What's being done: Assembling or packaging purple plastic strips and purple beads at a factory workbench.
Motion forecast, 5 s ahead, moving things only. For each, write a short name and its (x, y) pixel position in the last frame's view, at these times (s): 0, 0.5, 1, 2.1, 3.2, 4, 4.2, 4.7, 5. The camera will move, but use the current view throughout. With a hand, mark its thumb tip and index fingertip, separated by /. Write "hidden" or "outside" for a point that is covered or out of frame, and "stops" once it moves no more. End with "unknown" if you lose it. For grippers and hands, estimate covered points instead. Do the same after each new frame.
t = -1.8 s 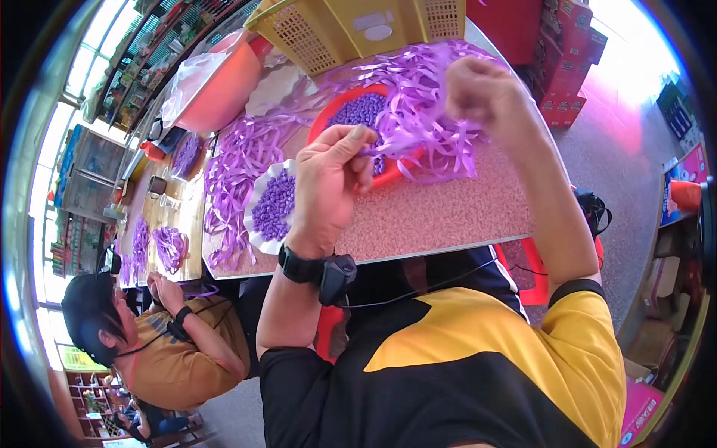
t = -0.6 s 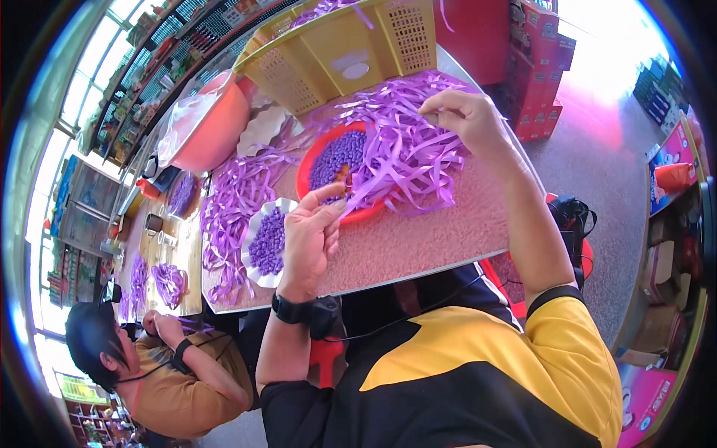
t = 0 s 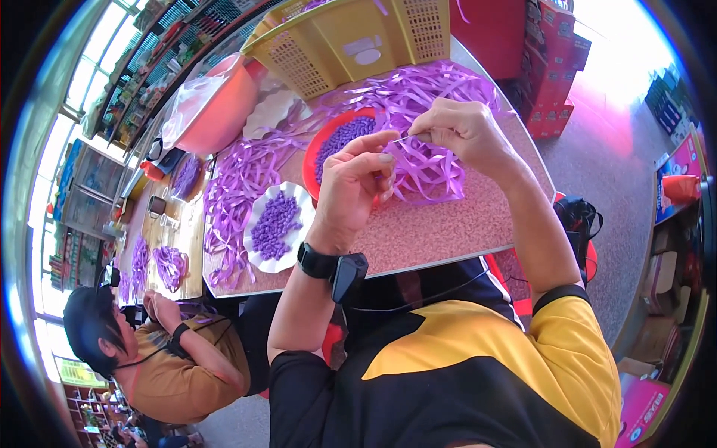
purple ribbon strip: (394, 157) (394, 161) (421, 168) (385, 173) (352, 155) (298, 107) (215, 143) hidden hidden
thin metal threading needle: (403, 137) (396, 132) hidden hidden hidden hidden hidden (327, 169) hidden
left hand: (387, 153)/(392, 137) (374, 146)/(378, 146) (404, 156)/(406, 157) (356, 145)/(358, 146) (305, 99)/(312, 100) (165, 101)/(167, 101) (139, 115)/(140, 116) (258, 165)/(248, 158) (321, 202)/(319, 199)
right hand: (426, 135)/(415, 128) (425, 128)/(417, 122) (406, 138)/(402, 134) (411, 142)/(402, 137) (425, 129)/(420, 120) (475, 102)/(470, 119) (454, 105)/(450, 115) (327, 153)/(326, 153) (326, 149)/(328, 146)

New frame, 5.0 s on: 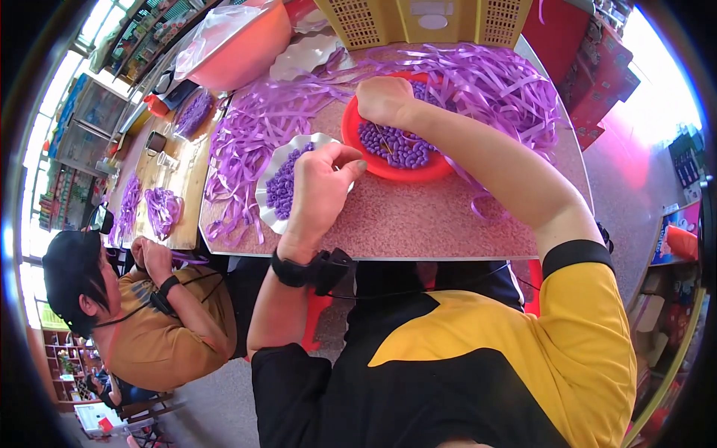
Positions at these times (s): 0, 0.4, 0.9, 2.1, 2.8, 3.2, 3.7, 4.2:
thin metal threading needle: hidden hidden hidden hidden (427, 140) (436, 142) (443, 117) (450, 93)
left hand: (362, 164)/(358, 160) (380, 166)/(373, 161) (387, 152)/(383, 146) (418, 170)/(421, 179) (418, 172)/(422, 178) (432, 178)/(436, 184) (392, 151)/(393, 143) (406, 147)/(405, 144)
right hand: (369, 106)/(370, 104) (368, 108)/(368, 108) (384, 87)/(388, 87) (450, 141)/(438, 124) (436, 132)/(427, 141) (436, 131)/(422, 146) (477, 142)/(468, 150) (466, 110)/(451, 119)

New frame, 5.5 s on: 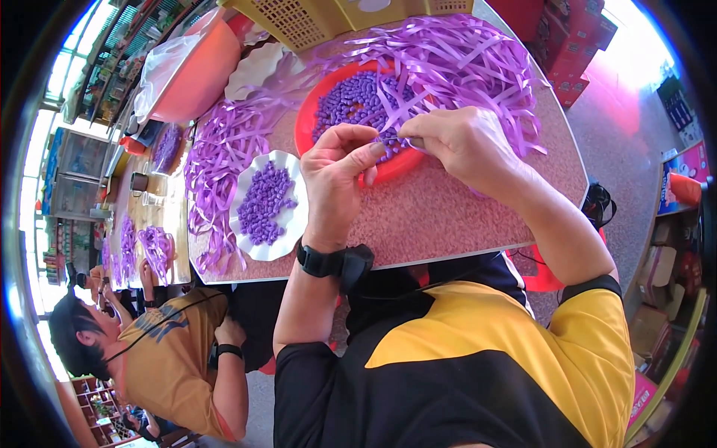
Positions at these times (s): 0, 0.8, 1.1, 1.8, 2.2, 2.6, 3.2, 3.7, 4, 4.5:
thin metal threading needle: (398, 138) (388, 152) (379, 134) (378, 158) (381, 163) (380, 161) (365, 184) (374, 181) (376, 181) (381, 179)
small purple bead: (382, 139) (403, 150) hidden hidden hidden hidden hidden hidden hidden hidden
small purple bead: hidden hidden hidden hidden hidden hidden (341, 190) (356, 188) (358, 188) (365, 184)
left hand: (376, 145)/(371, 132) (397, 159)/(392, 146) (297, 208)/(294, 201) (284, 230)/(283, 224) (285, 224)/(286, 222) (288, 218)/(292, 214) (324, 193)/(335, 183) (338, 188)/(350, 181) (342, 187)/(353, 180) (351, 185)/(360, 177)
right hand: (426, 138)/(410, 129) (417, 148)/(391, 140) (416, 141)/(394, 132) (408, 155)/(394, 156) (409, 161)/(398, 161) (411, 161)/(397, 162) (407, 177)/(386, 171) (411, 177)/(392, 170) (417, 178)/(395, 170) (419, 179)/(400, 171)

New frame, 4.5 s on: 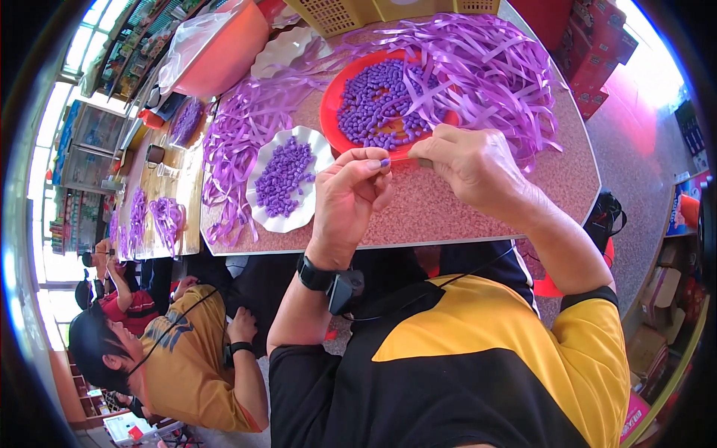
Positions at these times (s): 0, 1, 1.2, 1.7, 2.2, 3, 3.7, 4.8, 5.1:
purple ribbon strip: hidden (455, 102) (448, 102) (455, 101) (417, 144) (473, 134) (469, 213) (445, 204) (444, 207)
thin metal threading needle: (401, 159) hidden hidden hidden hidden hidden hidden (426, 129) (416, 143)
left hand: (372, 162)/(381, 155) (430, 91)/(428, 88) (430, 87)/(431, 82) (438, 100)/(435, 98) (376, 193)/(384, 198) (477, 165)/(473, 167) (475, 260)/(477, 257) (406, 135)/(414, 131) (393, 152)/(404, 148)
right hand: (439, 162)/(421, 152) (499, 59)/(485, 53) (504, 54)/(490, 47) (468, 73)/(457, 70) (454, 85)/(447, 83) (471, 65)/(462, 65) (447, 100)/(444, 106) (448, 124)/(438, 116) (444, 139)/(432, 132)

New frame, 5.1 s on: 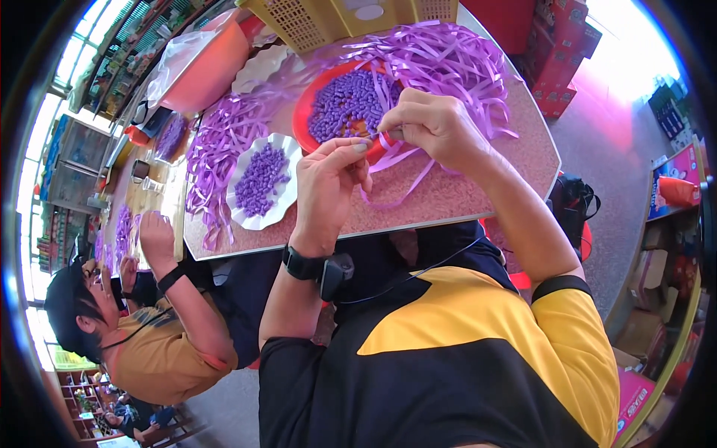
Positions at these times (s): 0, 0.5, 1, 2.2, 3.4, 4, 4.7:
purple ribbon strip: (406, 193) (410, 188) (409, 180) (389, 167) (394, 100) (354, 73) hidden
left hand: (355, 146)/(366, 143) (361, 147)/(367, 147) (364, 155)/(371, 154) (359, 159)/(363, 159) (351, 133)/(358, 140) (281, 58)/(307, 61) (347, 126)/(342, 123)
right hand: (401, 131)/(389, 125) (408, 132)/(392, 128) (410, 135)/(393, 131) (417, 134)/(411, 128) (501, 41)/(496, 33) (424, 107)/(413, 105) (430, 94)/(417, 91)

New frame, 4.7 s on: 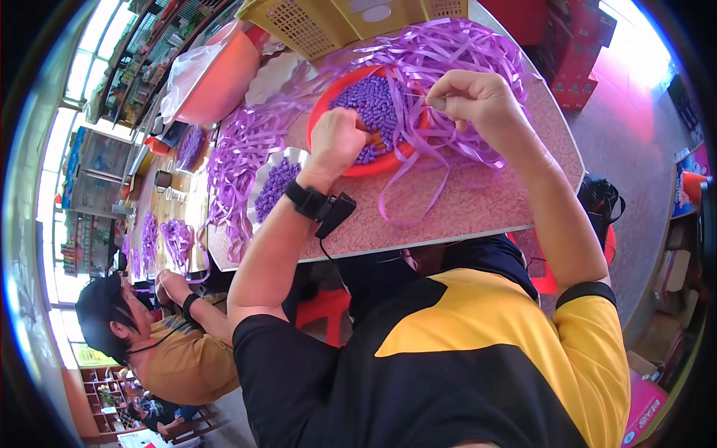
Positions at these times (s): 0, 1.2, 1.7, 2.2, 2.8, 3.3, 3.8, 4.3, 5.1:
thin metal threading needle: hidden (389, 113) (393, 137) (391, 151) (381, 152) (383, 154) (382, 171) (387, 173) (390, 166)
small purple bead: hidden hidden (389, 136) (408, 150) hidden hidden hidden hidden hidden
small purple bead: hidden hidden hidden hidden hidden (320, 177) (371, 179) (378, 178) (380, 168)
left hand: (364, 135)/(360, 131) (369, 123)/(375, 117) (379, 140)/(380, 132) (398, 161)/(397, 151) (304, 193)/(305, 188) (315, 183)/(318, 180) (366, 183)/(369, 177) (372, 182)/(375, 176) (375, 171)/(373, 166)
right hand: (445, 103)/(432, 101) (433, 121)/(410, 114) (429, 136)/(406, 130) (419, 148)/(397, 141) (416, 148)/(402, 146) (412, 152)/(397, 148) (413, 165)/(396, 159) stops

